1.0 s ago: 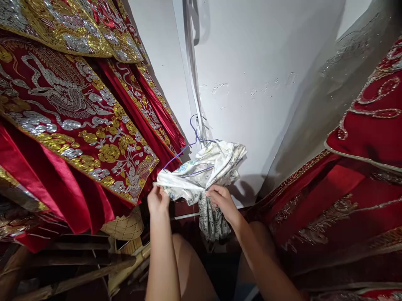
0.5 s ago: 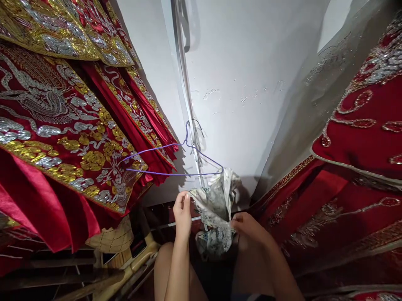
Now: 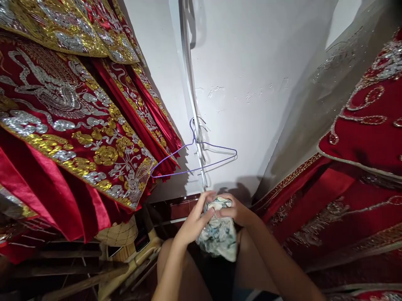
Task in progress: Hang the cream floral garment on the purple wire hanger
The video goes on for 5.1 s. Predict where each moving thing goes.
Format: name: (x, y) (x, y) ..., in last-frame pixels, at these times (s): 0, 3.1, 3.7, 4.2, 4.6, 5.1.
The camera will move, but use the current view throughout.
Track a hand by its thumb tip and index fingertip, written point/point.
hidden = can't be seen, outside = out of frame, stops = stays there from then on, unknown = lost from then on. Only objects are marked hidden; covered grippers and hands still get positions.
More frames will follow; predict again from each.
cream floral garment: (218, 230) (209, 189) (184, 233) (201, 196) stops
purple wire hanger: (194, 156) (174, 143) (184, 151) (193, 157) stops
left hand: (216, 212)/(218, 203) (161, 163)/(162, 159) unknown

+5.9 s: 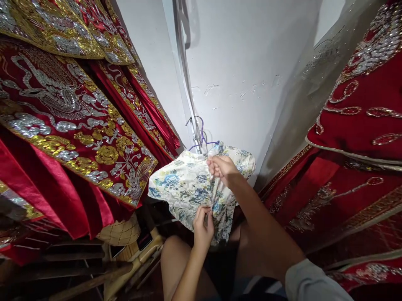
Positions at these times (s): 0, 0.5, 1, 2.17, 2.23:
cream floral garment: (201, 189) (205, 193) (204, 181) (218, 209) (217, 208)
left hand: (211, 213)/(213, 216) (204, 163)/(207, 163) (155, 180)/(154, 188) (210, 211)/(212, 213) (207, 213)/(208, 218)
right hand: (208, 157)/(208, 164) (207, 162)/(207, 172) (210, 194)/(212, 204) unknown

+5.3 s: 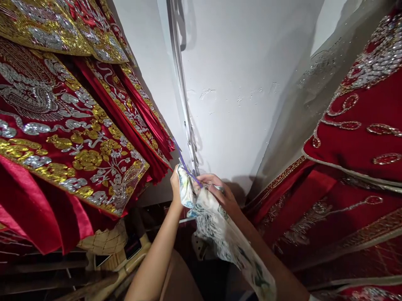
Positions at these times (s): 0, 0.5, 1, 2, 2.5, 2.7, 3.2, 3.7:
cream floral garment: (217, 224) (184, 217) (180, 203) (185, 201) (187, 206) (188, 195) (208, 198) (207, 232)
purple wire hanger: (190, 172) (185, 165) (178, 154) stops
right hand: (207, 184)/(196, 182) (225, 201)/(218, 202) (197, 217)/(201, 227) (191, 158)/(190, 167) (187, 170)/(188, 179) (192, 187)/(195, 195) (225, 211)/(234, 225) (201, 218)/(201, 213)

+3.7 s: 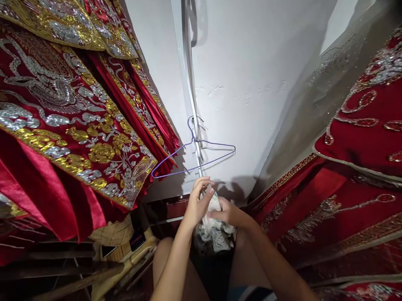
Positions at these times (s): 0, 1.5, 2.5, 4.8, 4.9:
cream floral garment: (214, 226) (202, 200) hidden (197, 197) (201, 196)
left hand: (213, 191)/(216, 188) (167, 160)/(173, 158) (174, 162)/(175, 156) (185, 216)/(183, 207) (191, 216)/(187, 205)
right hand: (208, 213)/(207, 208) (233, 166)/(234, 151) unknown

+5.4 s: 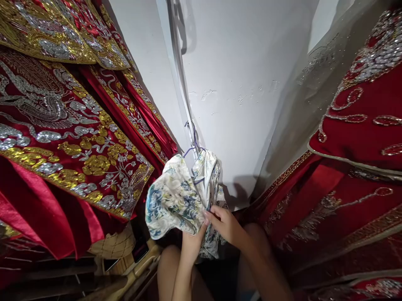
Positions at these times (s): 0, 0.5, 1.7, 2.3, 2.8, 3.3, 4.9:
cream floral garment: (185, 201) (187, 200) (198, 203) (196, 188) (216, 201) (224, 231) (203, 203)
purple wire hanger: (195, 156) (195, 156) (195, 156) (195, 156) (195, 156) (195, 156) (206, 156)
left hand: (208, 221)/(201, 210) (193, 223)/(174, 219) (194, 176)/(193, 164) (140, 168)/(141, 168) (185, 197)/(184, 200) (218, 198)/(220, 199) (173, 168)/(179, 161)
right hand: (205, 215)/(213, 222) (209, 213)/(210, 225) (201, 163)/(199, 171) (203, 188)/(204, 198) (241, 205)/(242, 214) (214, 224)/(211, 224) (234, 180)/(230, 173)

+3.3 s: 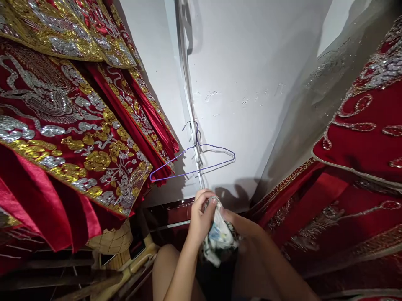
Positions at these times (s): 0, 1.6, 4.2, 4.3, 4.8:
cream floral garment: (220, 234) (201, 205) (190, 200) (186, 204) (191, 201)
purple wire hanger: (195, 160) (207, 157) (196, 158) stops
left hand: (216, 200)/(218, 201) (173, 167)/(179, 161) unknown
right hand: (211, 226)/(208, 226) (234, 183)/(230, 176) (209, 215)/(212, 222) (205, 215)/(208, 229) (208, 223)/(215, 235)

